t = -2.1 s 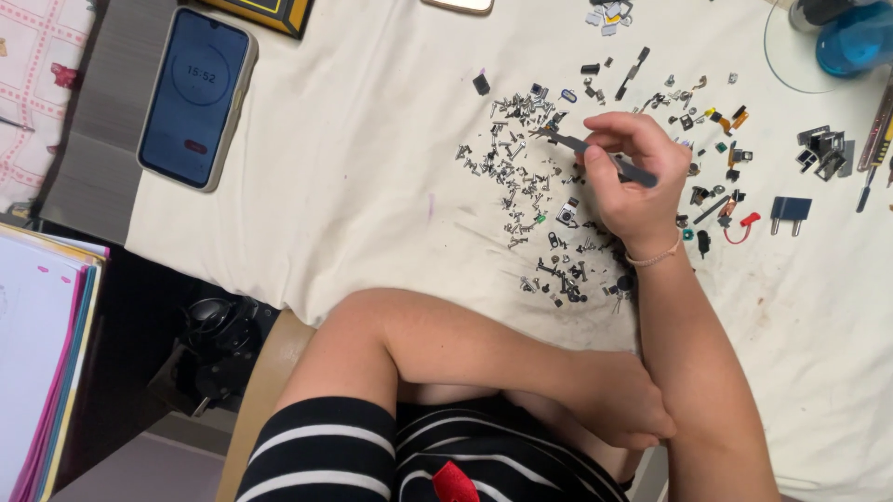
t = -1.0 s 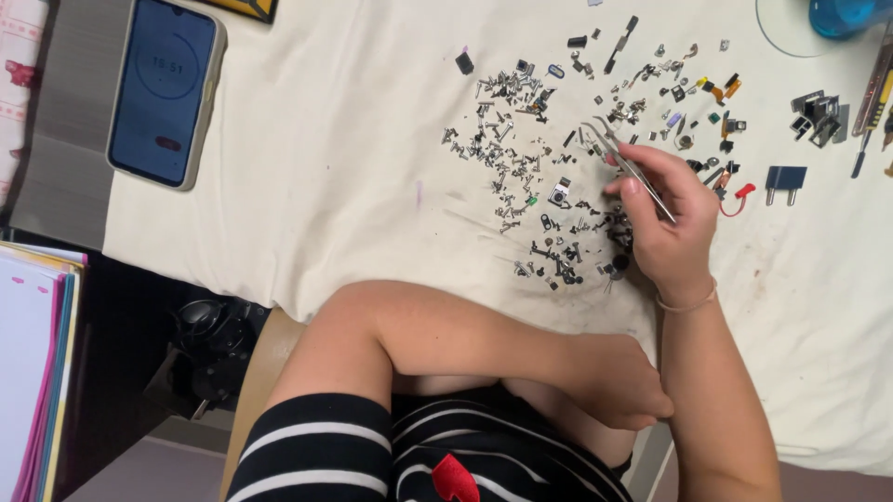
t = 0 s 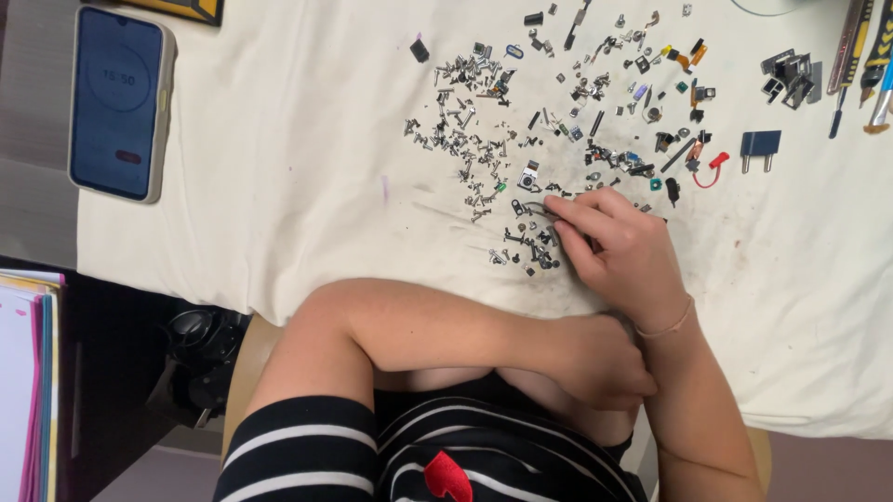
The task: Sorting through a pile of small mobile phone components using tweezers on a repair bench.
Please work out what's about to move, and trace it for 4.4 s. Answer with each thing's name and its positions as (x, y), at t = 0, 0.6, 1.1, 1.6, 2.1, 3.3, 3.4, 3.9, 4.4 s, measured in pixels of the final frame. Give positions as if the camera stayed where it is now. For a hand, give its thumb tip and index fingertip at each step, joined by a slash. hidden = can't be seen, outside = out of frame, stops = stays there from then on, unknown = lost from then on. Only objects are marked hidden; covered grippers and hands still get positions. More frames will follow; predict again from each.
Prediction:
curved metal tweezers: (558, 220) (571, 202) (724, 166) (737, 164) (730, 172) (693, 164) (714, 152) (832, 224) (654, 159)
long black strip: (679, 153) (679, 153) (679, 153) (679, 153) (679, 153) (671, 155) (699, 140) (817, 193) (821, 194)
left hand: (642, 403)/(636, 387) (639, 403)/(630, 385) (644, 391)/(626, 385) (640, 390)/(629, 384) (635, 391)/(638, 387) (639, 394)/(644, 388) (638, 393)/(623, 386) (641, 394)/(613, 377) (641, 397)/(621, 385)
right hand: (562, 217)/(548, 202) (572, 206)/(564, 198) (715, 161)/(708, 145) (737, 163)/(733, 147) (731, 176)/(727, 161) (712, 165)/(703, 160) (744, 160)/(735, 148) (836, 229)/(845, 208) (649, 172)/(648, 152)

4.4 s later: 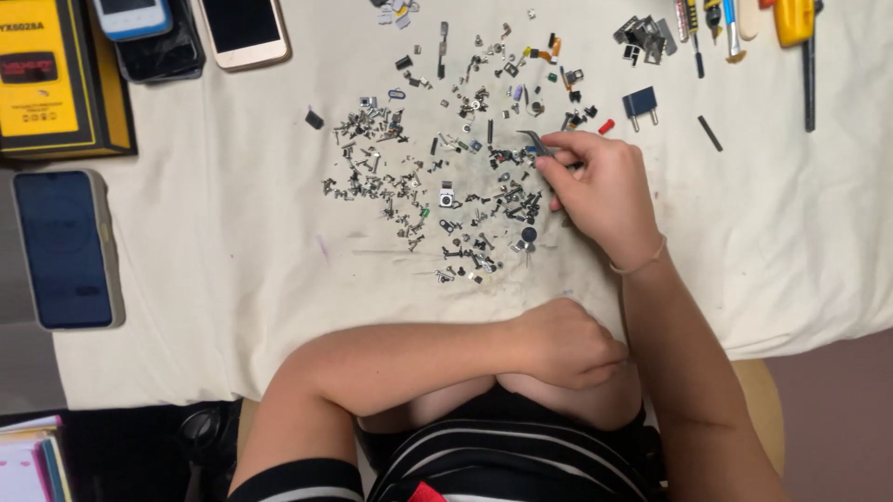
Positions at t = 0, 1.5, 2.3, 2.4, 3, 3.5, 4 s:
curved metal tweezers: (547, 149) (732, 161) (544, 142) (509, 150) (478, 77) (411, 133) (534, 158)
short black strip: (490, 131) (708, 138) stops
left hand: (617, 366)/(599, 360) (618, 362)/(590, 355) (615, 363)/(602, 362) (618, 371)/(609, 358) (624, 364)/(608, 359) (624, 379)/(620, 370) (618, 386)/(589, 380)
right hand: (547, 162)/(541, 144) (741, 176)/(741, 163) (557, 141)/(543, 139) (528, 148)/(513, 143) (486, 86)/(476, 69) (424, 134)/(411, 126) (534, 166)/(520, 150)

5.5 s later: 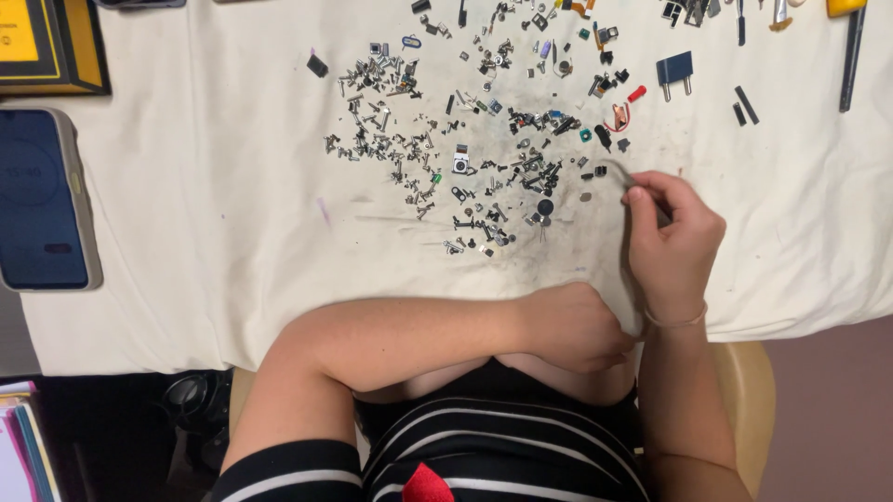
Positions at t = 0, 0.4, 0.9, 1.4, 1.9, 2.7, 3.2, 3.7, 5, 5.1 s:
curved metal tweezers: (635, 188) (653, 117) (648, 100) (661, 102) (763, 121) (785, 110) (485, 97) (494, 56) (725, 98) (773, 126)
small red plastic piece: (636, 93) (636, 93) (632, 78) (642, 79) (745, 113) (755, 103) stops
small black rectangular piece: hidden hidden hidden hidden hidden hidden hidden hidden (698, 83) (751, 111)
right hand: (639, 188)/(633, 180) (660, 138)/(651, 136) (650, 125)/(648, 114) (670, 119)/(666, 108) (795, 151)/(777, 139) (808, 147)/(803, 116) (507, 89)/(492, 91) (520, 57)/(506, 53) (744, 116)/(733, 97) (791, 147)/(786, 127)

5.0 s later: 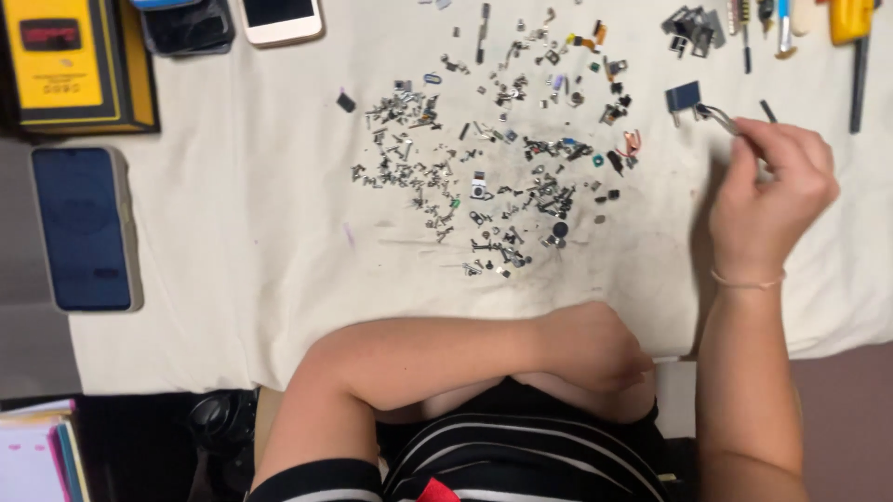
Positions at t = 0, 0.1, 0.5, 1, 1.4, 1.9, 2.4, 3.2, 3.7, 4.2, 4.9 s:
curved metal tweezers: (728, 124) (778, 149) (773, 153) (796, 152) (650, 158) (606, 151) (774, 160) (774, 153) (774, 154) (696, 188) (638, 175)
small black rectangular piece: (700, 110) (755, 135) (754, 138) (767, 125) stops
small black bar: hidden hidden hidden hidden hidden hidden (753, 142) (761, 131) (756, 133) (767, 129) (767, 129)
left hand: (642, 375)/(633, 374) (645, 369)/(619, 364) stops
right hand: (748, 141)/(735, 123) (797, 169)/(791, 149) (791, 173)/(782, 154) (800, 177)/(812, 152) (668, 169)/(659, 155) (636, 149)/(623, 148) (791, 183)/(783, 164) (793, 173)/(785, 153) (794, 172)/(785, 155) (700, 198)/(701, 178) (648, 185)/(646, 170)

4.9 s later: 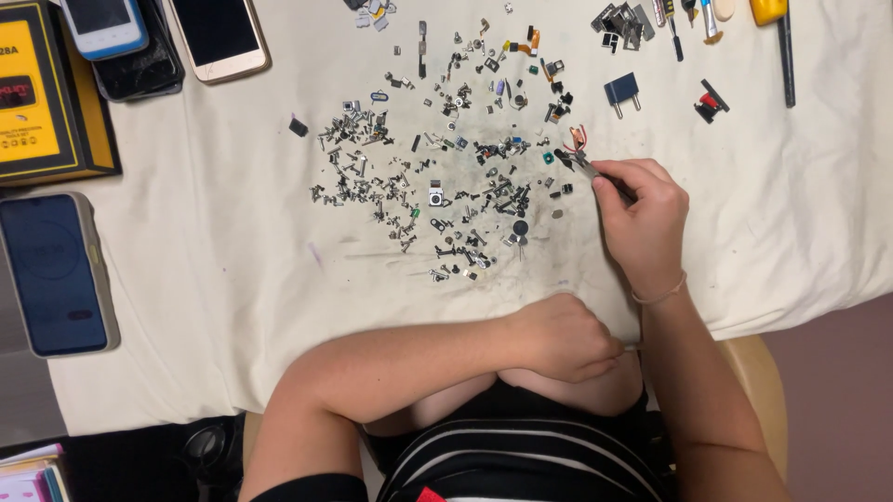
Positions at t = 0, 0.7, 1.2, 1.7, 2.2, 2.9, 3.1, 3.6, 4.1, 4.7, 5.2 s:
curved metal tweezers: (589, 169) (603, 177) (597, 175) (675, 175) (624, 190) (595, 168) (615, 167) (688, 176) (589, 219) (589, 216) (633, 234)
black oval rubber piece: (562, 158) (562, 159) (563, 158) (651, 151) (654, 159) stops
small dark square component: (579, 156) (579, 156) (579, 156) (579, 156) (579, 156) (572, 155) (595, 152) (664, 155) stops
left hand: (613, 361)/(593, 353) (613, 361)/(597, 354) (615, 362)/(598, 354) (615, 363)/(590, 354) (616, 362)/(590, 355) (616, 363)/(594, 355) (616, 363)/(589, 355) (616, 361)/(587, 352) (615, 361)/(592, 354) (614, 363)/(596, 355) (613, 245)/(624, 220)
right hand: (600, 177)/(595, 163) (604, 179)/(599, 167) (609, 183)/(602, 170) (684, 190)/(682, 177) (631, 196)/(629, 178) (611, 178)/(602, 167) (629, 179)/(624, 169) (701, 189)/(698, 174) (604, 222)/(595, 212) (607, 218)/(598, 211) (646, 239)/(640, 228)

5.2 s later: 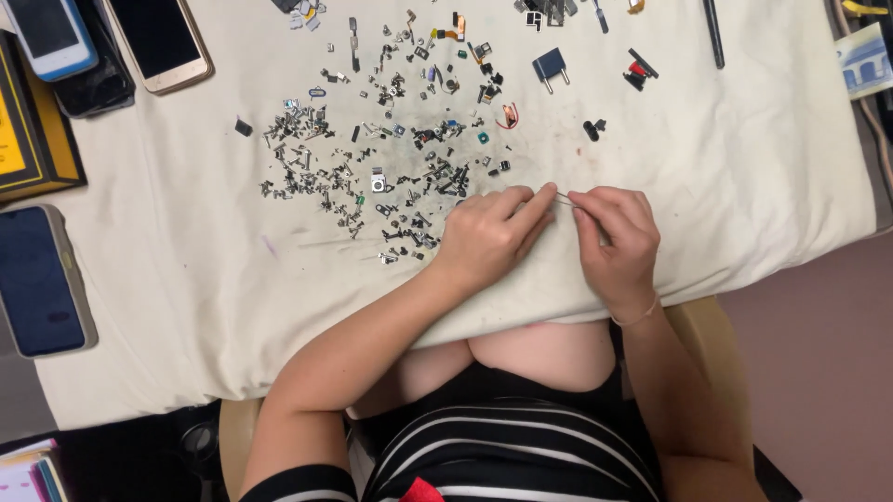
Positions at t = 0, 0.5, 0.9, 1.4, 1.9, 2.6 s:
curved metal tweezers: (567, 201) (611, 153) (668, 102) (670, 104) (681, 106) (530, 179)
left hand: (548, 213)/(556, 188) (590, 155)/(594, 152) (608, 141)/(596, 153) (568, 140)/(576, 134) (574, 171)/(577, 130) (696, 350)/(745, 364)
right hand: (580, 205)/(571, 195) (632, 157)/(623, 148) (685, 116)/(678, 100) (683, 117)/(676, 100) (691, 115)/(685, 98) (551, 188)/(519, 141)

